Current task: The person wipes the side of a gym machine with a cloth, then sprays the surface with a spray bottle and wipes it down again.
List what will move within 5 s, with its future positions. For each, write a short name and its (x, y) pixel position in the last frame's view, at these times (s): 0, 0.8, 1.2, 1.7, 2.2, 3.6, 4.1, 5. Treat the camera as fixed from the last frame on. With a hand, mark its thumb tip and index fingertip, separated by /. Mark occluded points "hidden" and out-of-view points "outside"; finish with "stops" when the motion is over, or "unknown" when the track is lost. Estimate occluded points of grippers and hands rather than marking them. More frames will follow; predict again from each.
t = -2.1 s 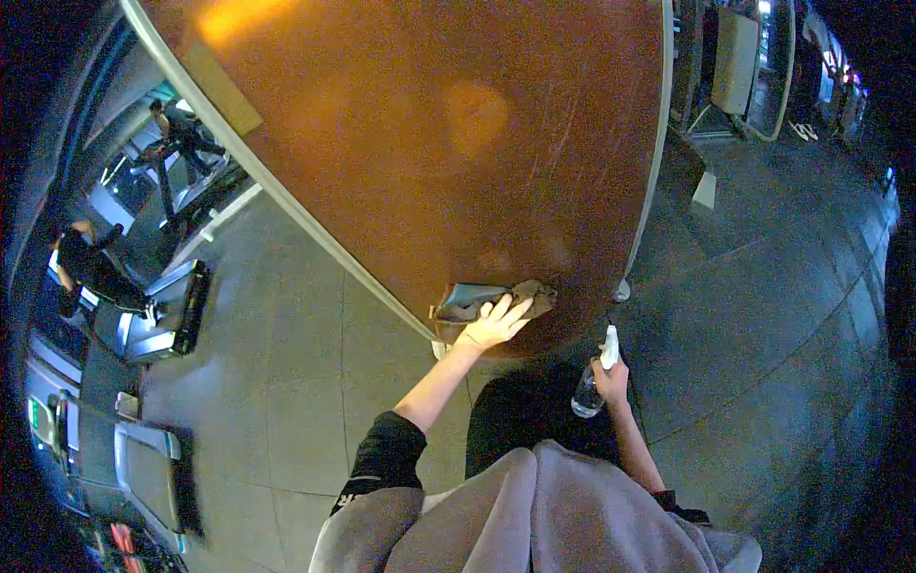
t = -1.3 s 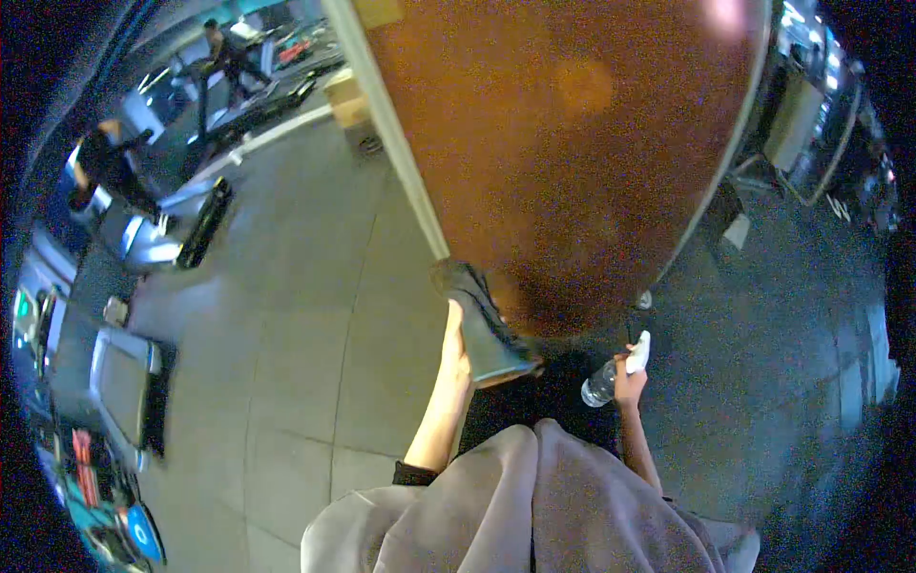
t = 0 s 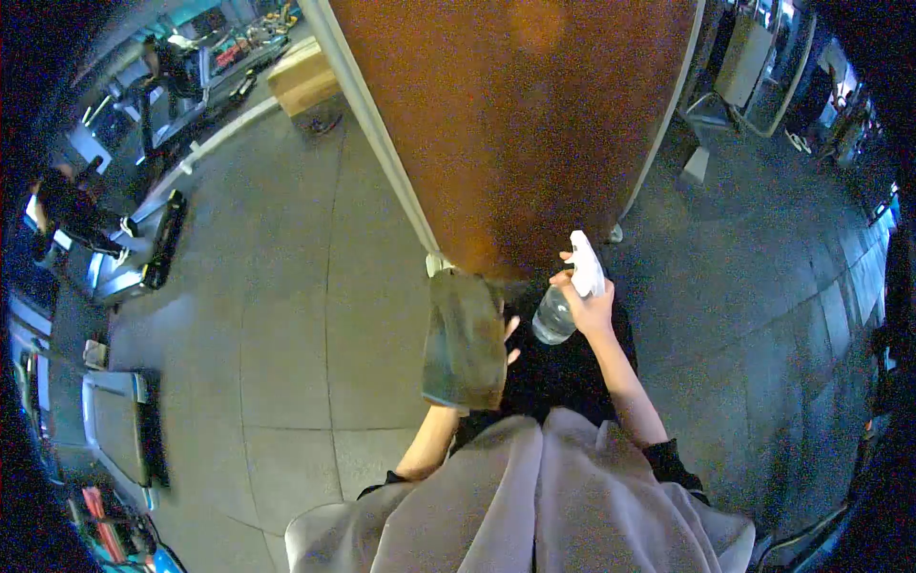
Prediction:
dark brown cleaning cloth: (465, 341) (489, 279) (495, 286) (447, 232) (418, 240) (556, 203) (540, 226) (527, 126)
clear spray bottle with white trigger: (567, 294) (554, 279) (566, 285) (603, 268) (545, 242) (613, 229) (602, 231) (603, 228)
left hand: (441, 323)/(481, 303) (473, 260)/(489, 250) (515, 274)/(501, 256) (421, 206)/(446, 181) (388, 230)/(403, 202) (551, 223)/(565, 209) (538, 239)/(547, 235) (517, 166)/(540, 132)
right hand: (560, 278)/(566, 256) (548, 273)/(518, 251) (562, 286)/(520, 248) (610, 264)/(578, 231) (534, 237)/(538, 219) (610, 216)/(612, 198) (595, 225)/(597, 200) (594, 217)/(601, 196)

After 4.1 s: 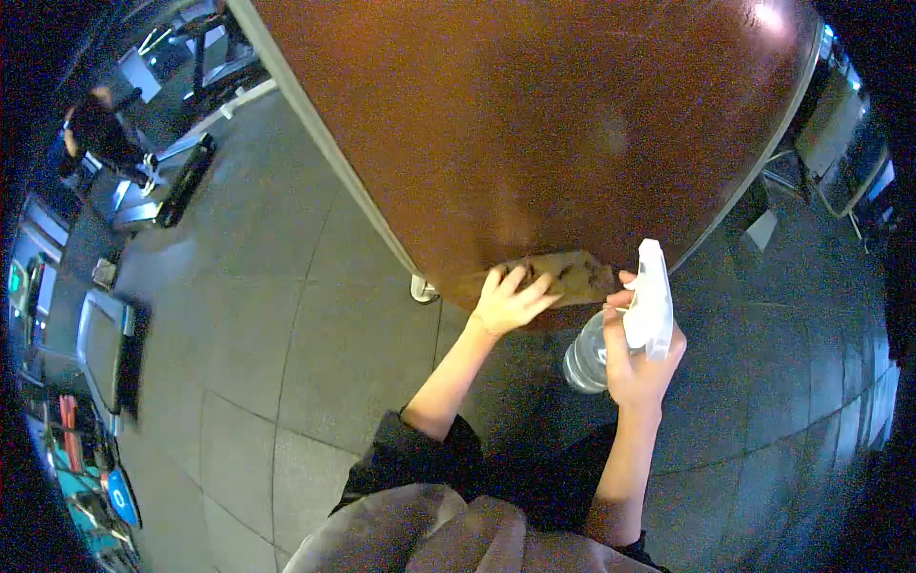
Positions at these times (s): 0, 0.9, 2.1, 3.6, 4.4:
dark brown cleaning cloth: (551, 279) (547, 150) (379, 150) (510, 267) (429, 172)
left hand: (544, 295)/(556, 293) (523, 205)/(563, 163) (399, 187)/(375, 152) (516, 292)/(522, 281) (461, 200)/(432, 172)

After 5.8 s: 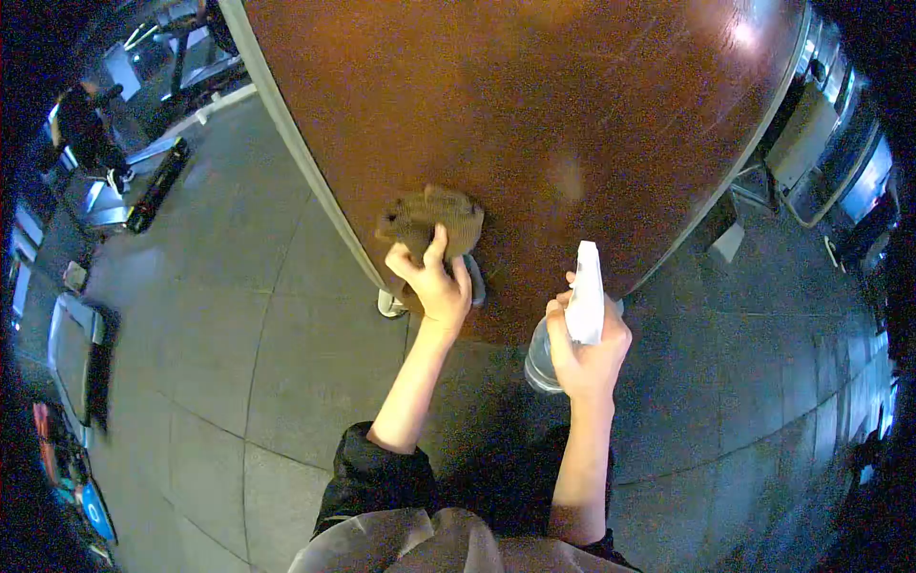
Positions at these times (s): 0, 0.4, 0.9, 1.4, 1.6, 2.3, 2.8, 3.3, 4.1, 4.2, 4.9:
dark brown cleaning cloth: (431, 226) (430, 200) (446, 227) (457, 274) (459, 268) (446, 265) (442, 248) (397, 93) (493, 214) (491, 252) (472, 242)
left hand: (451, 252)/(434, 226) (457, 231)/(438, 203) (459, 252)/(455, 228) (476, 290)/(459, 274) (473, 289)/(461, 268) (464, 286)/(451, 266) (458, 274)/(448, 252) (427, 122)/(399, 80) (505, 253)/(511, 221) (504, 282)/(509, 254) (489, 271)/(485, 237)

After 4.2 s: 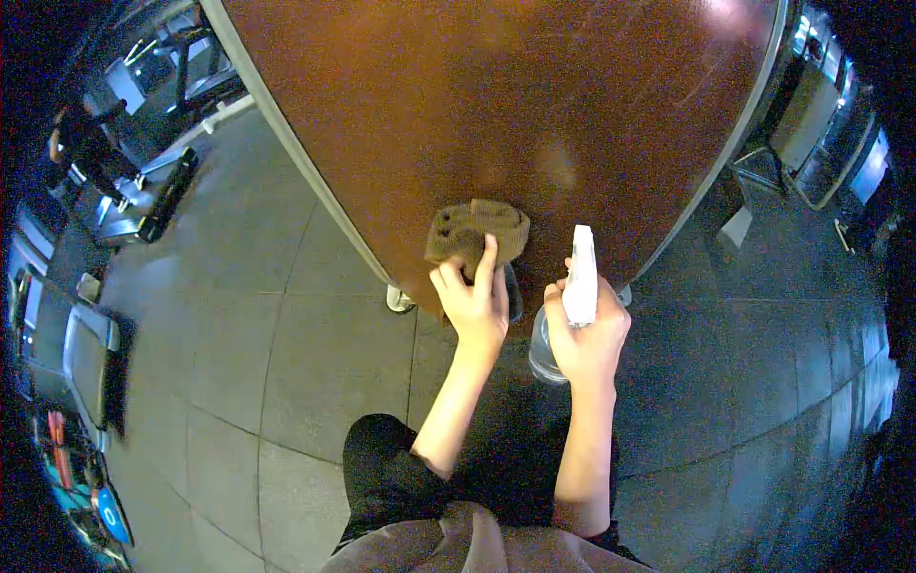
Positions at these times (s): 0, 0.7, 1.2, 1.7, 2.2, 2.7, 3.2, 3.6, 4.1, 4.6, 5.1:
dark brown cleaning cloth: (477, 238) (455, 228) (440, 38) (468, 166) (488, 251) (505, 275) (501, 294) (459, 202) (487, 317) (485, 273) (440, 215)
clear spray bottle with white trigger: (565, 311) (565, 305) (571, 302) (580, 305) (578, 298) (594, 319) (581, 317) (585, 318) (584, 334) (574, 338) (583, 331)
left hand: (493, 268)/(494, 238) (476, 257)/(467, 222) (475, 75)/(468, 17) (480, 207)/(478, 169) (475, 279)/(492, 262) (495, 298)/(509, 289) (506, 315)/(509, 309) (456, 242)/(473, 219) (498, 335)/(499, 328) (485, 298)/(487, 295) (431, 247)/(419, 242)
right hand: (554, 291)/(574, 268) (553, 284)/(573, 260) (559, 284)/(581, 263) (571, 284)/(587, 264) (567, 278)/(588, 257) (583, 297)/(600, 282) (570, 296)/(588, 278) (574, 294)/(595, 278) (575, 312)/(592, 297) (567, 314)/(585, 297) (572, 306)/(594, 287)

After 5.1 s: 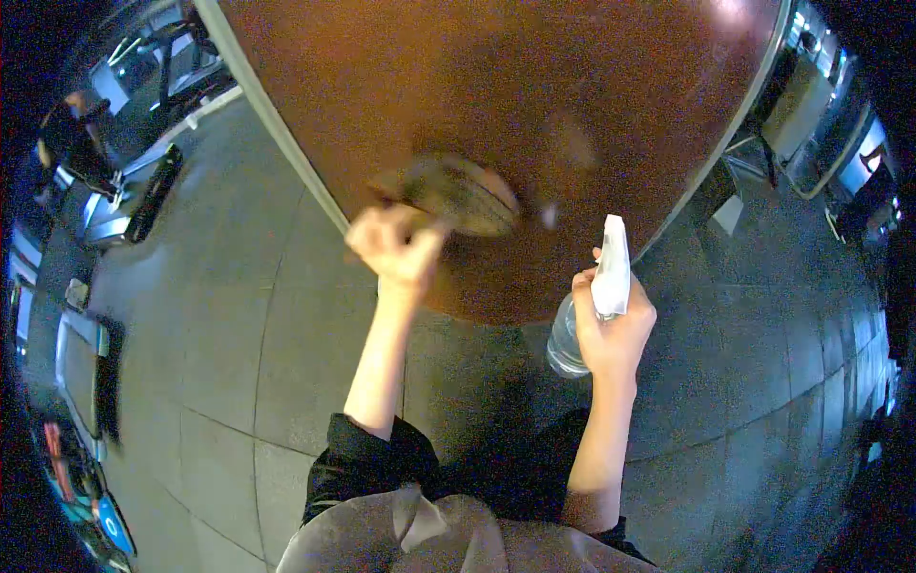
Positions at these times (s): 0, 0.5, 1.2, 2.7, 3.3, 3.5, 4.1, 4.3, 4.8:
dark brown cleaning cloth: (447, 195) (465, 294) (445, 284) (582, 249) (551, 251) (546, 261) (698, 157) (764, 96) (503, 36)
clear spray bottle with white trigger: (591, 304) (581, 295) (565, 338) (538, 321) (508, 312) (499, 329) (441, 336) (429, 324) (427, 328)
left hand: (437, 227)/(426, 222) (478, 315)/(483, 310) (424, 266)/(445, 245) (521, 346)/(496, 292) (525, 332)/(514, 291) (497, 314)/(503, 282) (388, 283)/(401, 263) (389, 282)/(389, 265) (406, 287)/(408, 283)
right hand: (580, 280)/(600, 262) (570, 271)/(587, 256) (559, 322)/(582, 266) (514, 318)/(554, 259) (497, 336)/(532, 263) (508, 348)/(519, 273) (736, 162)/(770, 122) (772, 120)/(853, 152) (470, 107)/(438, 27)

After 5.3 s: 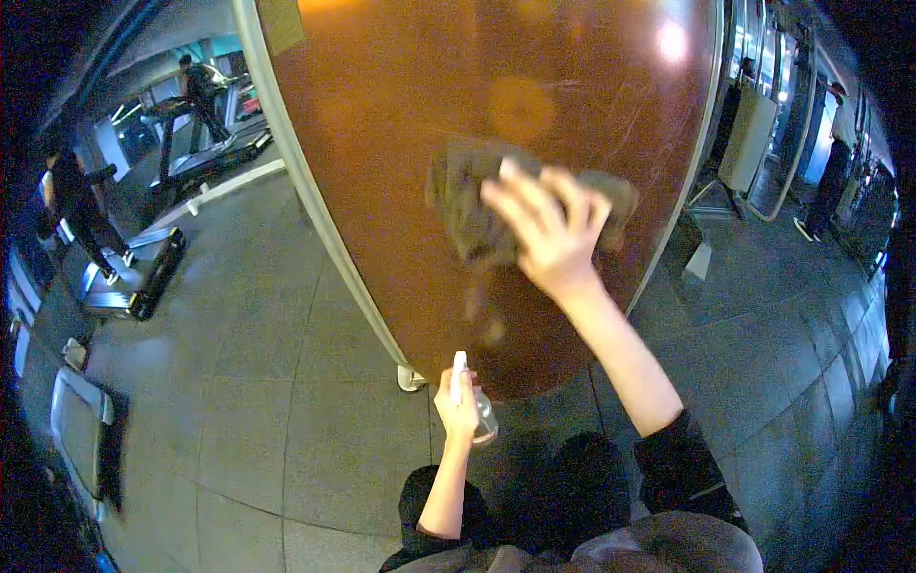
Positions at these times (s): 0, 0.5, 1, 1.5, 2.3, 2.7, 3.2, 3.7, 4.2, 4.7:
dark brown cleaning cloth: (521, 201) (487, 27) (501, 190) (511, 144) (538, 349) (483, 290) (478, 308) (474, 354) (549, 379) (483, 284)
clear spray bottle with white trigger: (472, 401) (465, 404) (457, 406) (457, 406) (436, 413) (442, 403) (415, 412) (405, 417) (409, 431) (403, 431)
left hand: (466, 369)/(466, 368) (452, 369)/(460, 367) (441, 371)/(450, 368) (442, 370)/(452, 367) (400, 379)/(408, 364) (391, 379)/(396, 357) (360, 395)/(372, 370) (350, 404)/(366, 381) (359, 406)/(368, 379) (355, 393)/(384, 386)
right hand: (518, 221)/(495, 192) (499, 41)/outside (484, 192)/(457, 159) (497, 135)/(470, 107) (533, 365)/(511, 357) (465, 303)/(441, 283) (456, 318)/(432, 297) (450, 371)/(431, 355) (527, 409)/(511, 406) (486, 298)/(454, 269)

